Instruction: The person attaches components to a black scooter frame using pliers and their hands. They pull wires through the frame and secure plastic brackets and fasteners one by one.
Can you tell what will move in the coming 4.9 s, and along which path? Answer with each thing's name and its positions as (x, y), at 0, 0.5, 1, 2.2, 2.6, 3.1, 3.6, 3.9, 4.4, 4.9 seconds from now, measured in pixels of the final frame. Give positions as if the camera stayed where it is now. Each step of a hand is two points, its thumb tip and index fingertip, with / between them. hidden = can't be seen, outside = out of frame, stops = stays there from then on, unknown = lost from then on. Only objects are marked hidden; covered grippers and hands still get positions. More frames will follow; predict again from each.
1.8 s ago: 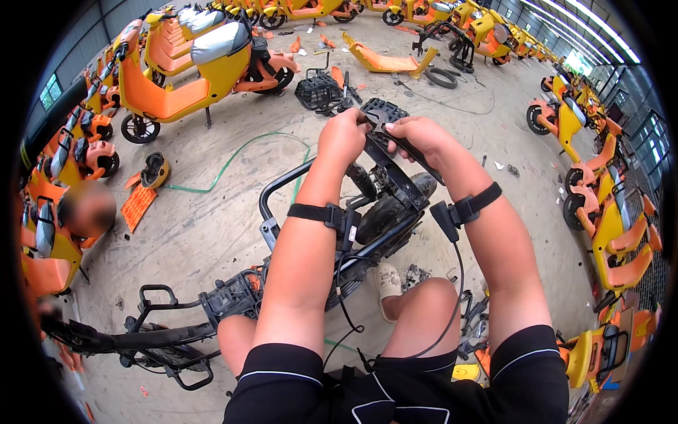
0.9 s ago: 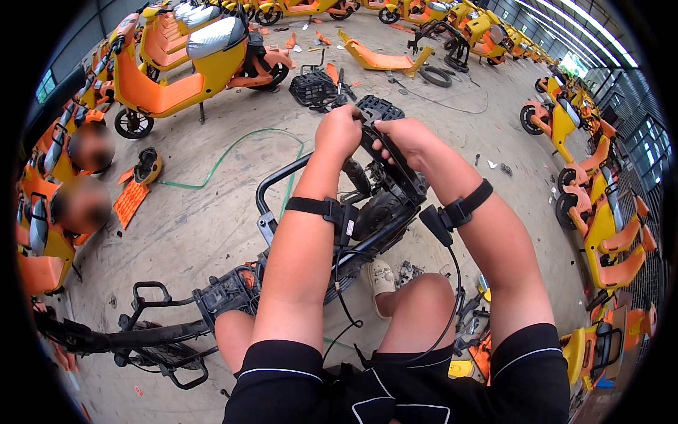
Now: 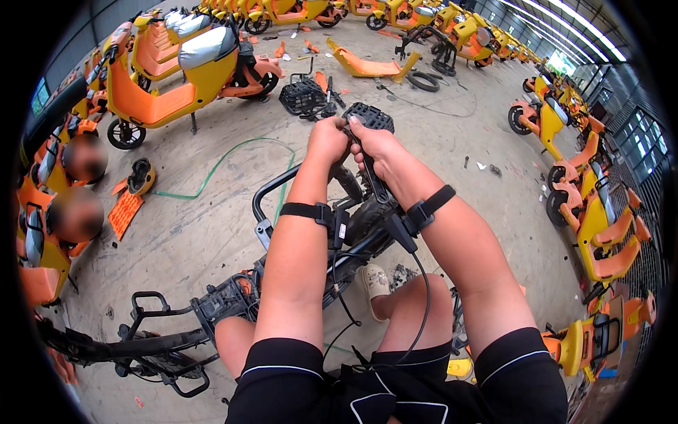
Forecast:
black adjustable wrench: (366, 159) (366, 162) (370, 160) (382, 157) (386, 156) (389, 131) (395, 119) (401, 144) (376, 166) (373, 166)
left hand: (344, 132)/(351, 130) (344, 133)/(350, 128) (341, 132)/(345, 127) (350, 133)/(347, 131) (351, 132)/(347, 129) (361, 132)/(353, 128) (361, 132)/(354, 127) (357, 132)/(350, 127) (350, 129)/(348, 126) (347, 131)/(346, 126)
right hand: (350, 120)/(348, 139) (352, 119)/(350, 140) (353, 124)/(352, 141) (357, 124)/(363, 144) (358, 122)/(366, 143) (365, 120)/(379, 133) (377, 97)/(383, 116) (380, 113)/(380, 131) (363, 135)/(360, 150) (361, 135)/(354, 148)

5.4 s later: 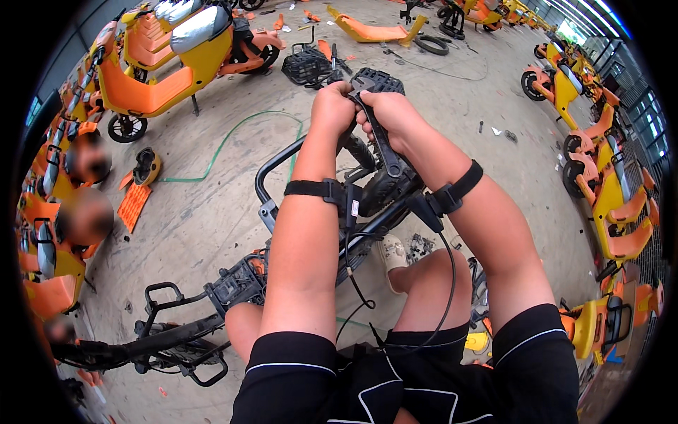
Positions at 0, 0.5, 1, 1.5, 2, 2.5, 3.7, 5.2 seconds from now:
black adjustable wrench: (375, 130) (379, 127) (381, 126) (386, 127) (383, 123) (385, 121) (402, 116) (390, 86)
left hand: (350, 98)/(358, 94) (351, 98)/(360, 93) (351, 97)/(356, 91) (356, 98)/(356, 92) (353, 98)/(354, 91) (356, 99)/(355, 91) (360, 103)/(359, 97) (366, 101)/(359, 99)
right hand: (363, 94)/(358, 109) (361, 88)/(361, 105) (364, 88)/(363, 108) (368, 99)/(367, 110) (366, 96)/(368, 110) (369, 98)/(370, 112) (376, 96)/(388, 114) (387, 91)/(380, 83)

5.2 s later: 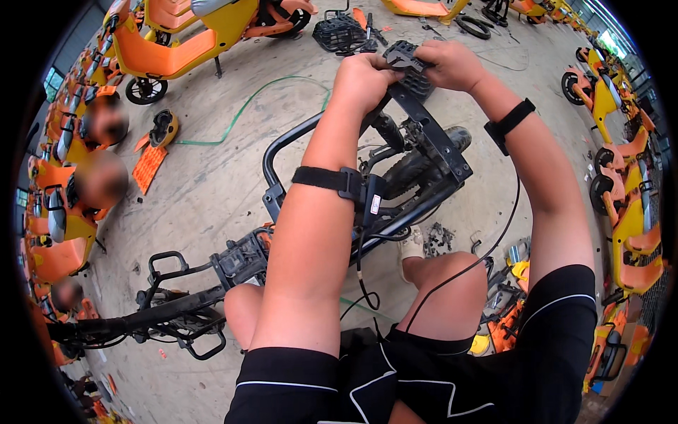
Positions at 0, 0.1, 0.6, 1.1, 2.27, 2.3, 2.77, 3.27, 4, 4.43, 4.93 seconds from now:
black adjustable wrench: (429, 64) (421, 61) (418, 55) (460, 88) (439, 113) (439, 112) (439, 111) (437, 110) (438, 109) (444, 97) (444, 97)
right hand: (425, 69)/(418, 59) (421, 66)/(412, 56) (414, 51)/(406, 43) (441, 84)/(447, 80) (417, 81)/(417, 99) (417, 81)/(417, 99) (417, 81)/(416, 94) (408, 74)/(415, 98) (405, 71)/(415, 97) (409, 68)/(425, 95) (412, 74)/(424, 95)

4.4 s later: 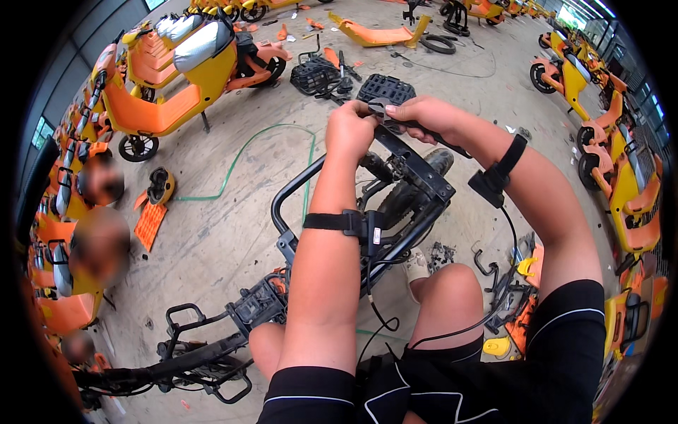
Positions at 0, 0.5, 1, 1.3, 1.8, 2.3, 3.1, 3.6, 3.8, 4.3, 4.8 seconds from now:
black adjustable wrench: (420, 127) (420, 126) (418, 118) (419, 117) (415, 114) (412, 114) (411, 113) (408, 110) (404, 107) (391, 98) (380, 92)
right hand: (384, 107)/(403, 128) (388, 112)/(402, 128) (384, 109)/(404, 124) (383, 104)/(403, 122) (383, 104)/(408, 122) (384, 104)/(408, 121) (399, 116)/(405, 109) (401, 113)/(405, 104) (397, 111)/(401, 103) (389, 98)/(382, 92) (380, 92)/(376, 87)

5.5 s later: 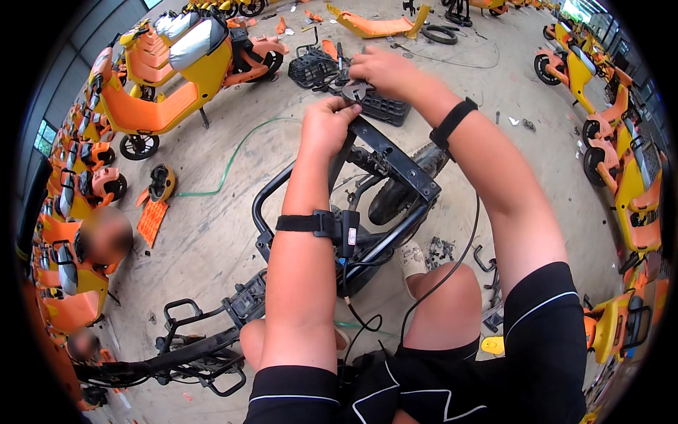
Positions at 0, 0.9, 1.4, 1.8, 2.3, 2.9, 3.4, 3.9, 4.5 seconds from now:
black adjustable wrench: (363, 78) (414, 158) (408, 147) (411, 159) (413, 163) (409, 165) (409, 163) (410, 165) (421, 151)
left hand: (360, 107)/(356, 110) (381, 100)/(388, 88) (376, 101)/(386, 86) (377, 105)/(389, 92) (375, 107)/(387, 94) (371, 109)/(388, 96) (367, 99)/(383, 91) (359, 99)/(375, 91) (387, 108)/(391, 102)
right hand: (368, 81)/(356, 77) (396, 131)/(392, 139) (401, 106)/(385, 129) (406, 122)/(390, 134) (408, 128)/(394, 140) (404, 133)/(385, 134) (399, 131)/(389, 147) (398, 134)/(390, 153) (409, 133)/(422, 140)

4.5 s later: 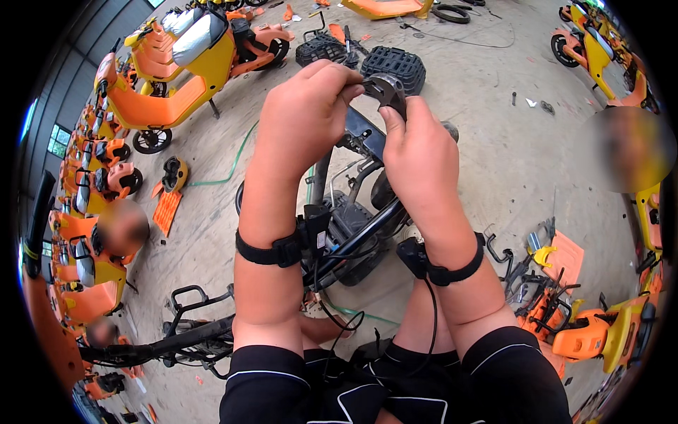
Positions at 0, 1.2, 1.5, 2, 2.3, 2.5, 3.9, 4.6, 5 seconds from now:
black adjustable wrench: (403, 132) (411, 126) (410, 126) (419, 120) (419, 118) (420, 120) (417, 122) stops
left hand: (353, 87)/(357, 81) (349, 73)/(347, 69) (343, 66)/(339, 64) (327, 79)/(319, 79) (322, 85)/(316, 85) (324, 85)/(318, 85) (332, 78)/(316, 88) (320, 92)/(319, 91) (321, 95)/(322, 95)
right hand: (387, 113)/(404, 120) (389, 109)/(393, 105) (393, 112)/(392, 104) (402, 106)/(406, 101) (400, 108)/(408, 101) (401, 109)/(409, 101) (400, 111)/(406, 107) stops

